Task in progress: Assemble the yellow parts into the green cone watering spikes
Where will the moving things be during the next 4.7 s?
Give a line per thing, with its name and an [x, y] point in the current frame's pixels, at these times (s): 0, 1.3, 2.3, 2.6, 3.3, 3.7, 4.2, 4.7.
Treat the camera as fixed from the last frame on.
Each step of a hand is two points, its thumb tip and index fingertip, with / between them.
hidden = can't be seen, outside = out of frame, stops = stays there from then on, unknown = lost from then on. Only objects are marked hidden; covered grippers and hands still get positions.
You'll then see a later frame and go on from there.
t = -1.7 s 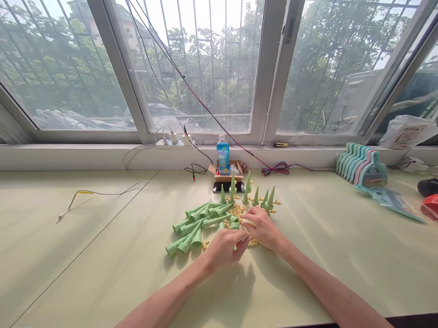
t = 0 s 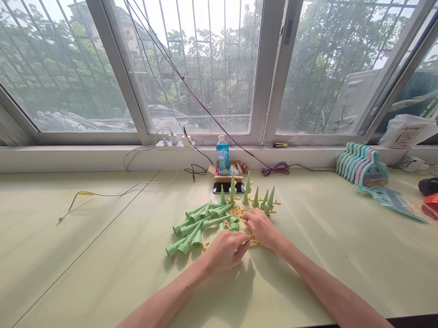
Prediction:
green cone watering spike: hidden [235, 243] [235, 243] [235, 242] [233, 237] [232, 233] [233, 235] [234, 237]
small yellow valve part: hidden [238, 221] [243, 212] [243, 213] [243, 212] [243, 214] [239, 220] [237, 223]
left hand: [245, 242]/[240, 253] [236, 218]/[237, 227] [238, 230]/[241, 228] [235, 230]/[240, 230] [231, 220]/[238, 217] [229, 217]/[234, 215] [230, 217]/[236, 216] [233, 218]/[238, 218]
right hand: [250, 222]/[246, 225] [244, 222]/[238, 222] [248, 215]/[243, 218] [248, 216]/[243, 218] [249, 214]/[243, 217] [247, 216]/[244, 220] [243, 219]/[240, 223] [241, 222]/[238, 223]

